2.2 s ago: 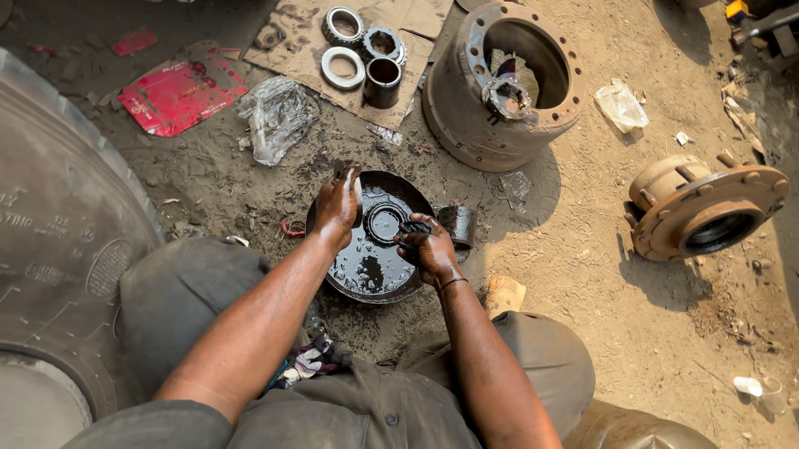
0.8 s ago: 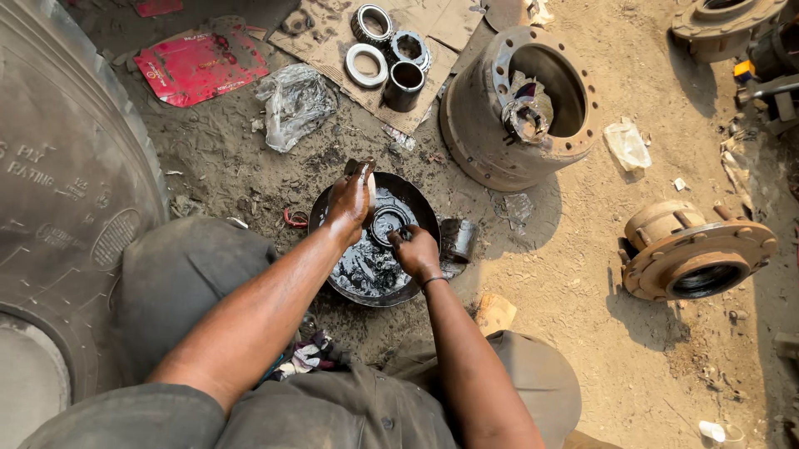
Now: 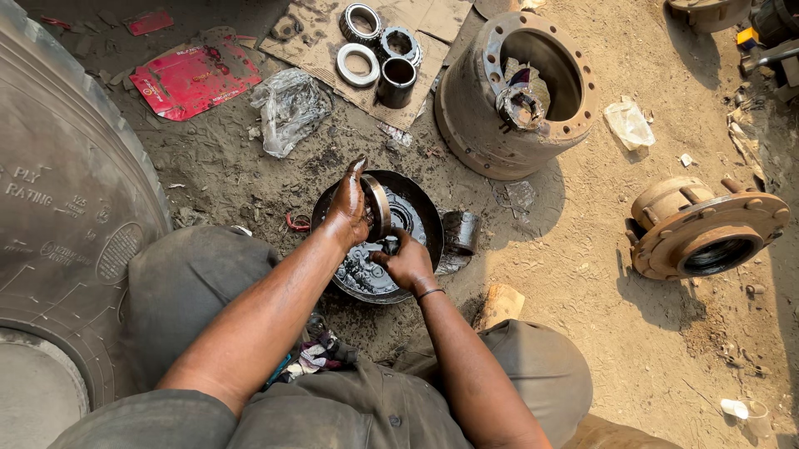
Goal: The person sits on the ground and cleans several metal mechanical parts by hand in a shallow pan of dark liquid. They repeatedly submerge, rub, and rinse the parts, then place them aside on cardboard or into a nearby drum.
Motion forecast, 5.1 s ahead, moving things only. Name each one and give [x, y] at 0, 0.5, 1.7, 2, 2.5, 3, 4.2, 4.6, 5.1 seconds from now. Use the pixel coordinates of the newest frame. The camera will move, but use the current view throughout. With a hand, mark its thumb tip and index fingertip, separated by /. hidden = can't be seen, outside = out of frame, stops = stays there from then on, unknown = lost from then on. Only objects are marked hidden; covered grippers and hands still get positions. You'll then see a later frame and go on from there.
thick steel ring: [376, 207] [370, 208] [374, 221] [385, 212] [505, 213] [548, 145] [492, 203] [487, 224] [483, 229]
black oil-soaked rag: [391, 246] [389, 275] [367, 272] stops
left hand: [359, 158]/[375, 173] [362, 165]/[375, 180] [374, 186]/[381, 201] [375, 182]/[386, 199] [400, 226]/[395, 232] [390, 247]/[374, 243] [357, 245]/[344, 239] [353, 247]/[343, 240] [345, 249]/[331, 241]
right hand: [370, 256]/[387, 234] [383, 278]/[395, 265] [368, 244]/[376, 229] [390, 236]/[402, 229] [519, 203]/[524, 207] [553, 160]/[549, 161] [491, 196]/[499, 204] [496, 243]/[504, 241] [468, 246]/[480, 242]

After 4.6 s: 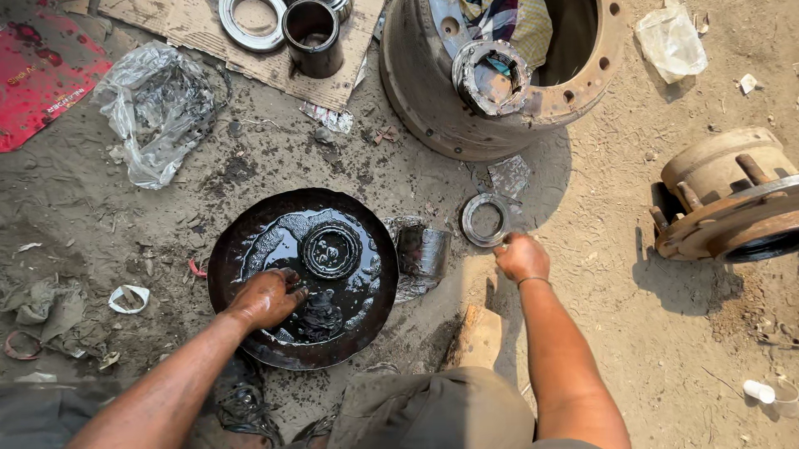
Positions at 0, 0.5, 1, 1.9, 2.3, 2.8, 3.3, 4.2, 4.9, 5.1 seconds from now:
thick steel ring: [486, 220] [482, 219] [519, 230] [557, 130] [585, 156] [511, 7] [355, 212] [270, 267] [288, 296] [315, 300]
black oil-soaked rag: [317, 317] [317, 317] [317, 317] [317, 317] [317, 317] [317, 317] [317, 317] [330, 285] [296, 284] [350, 262]
left hand: [307, 293]/[297, 276] [291, 310]/[276, 291] [303, 309]/[291, 295] [311, 308]/[295, 292] [309, 308]/[293, 295] [305, 323]/[289, 292] [265, 217]/[299, 230] [261, 238]/[278, 252] [275, 264]/[303, 277] [287, 290]/[311, 301]
right hand: [496, 247]/[507, 240] [462, 244]/[478, 236] [550, 232]/[538, 225] [558, 143]/[571, 145] [606, 147]/[595, 152] [489, 56]/[509, 32] [397, 177]/[374, 179] [327, 295]/[336, 279] [299, 266]/[322, 244] [346, 241]/[363, 232]

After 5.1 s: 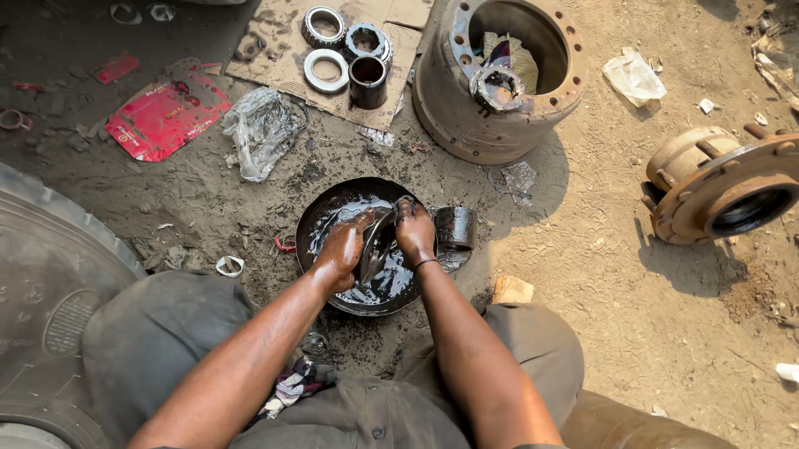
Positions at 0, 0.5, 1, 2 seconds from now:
thick steel ring: [377, 246] [367, 229] [393, 238] [384, 228]
black oil-soaked rag: [403, 206] [393, 209] [392, 222] [390, 234]
left hand: [364, 212]/[379, 223] [360, 215]/[368, 216] [391, 245]/[393, 245] [385, 228]/[389, 228]
right hand: [398, 202]/[408, 203] [373, 240]/[383, 192] [380, 235]/[383, 232] [381, 225]/[381, 223]

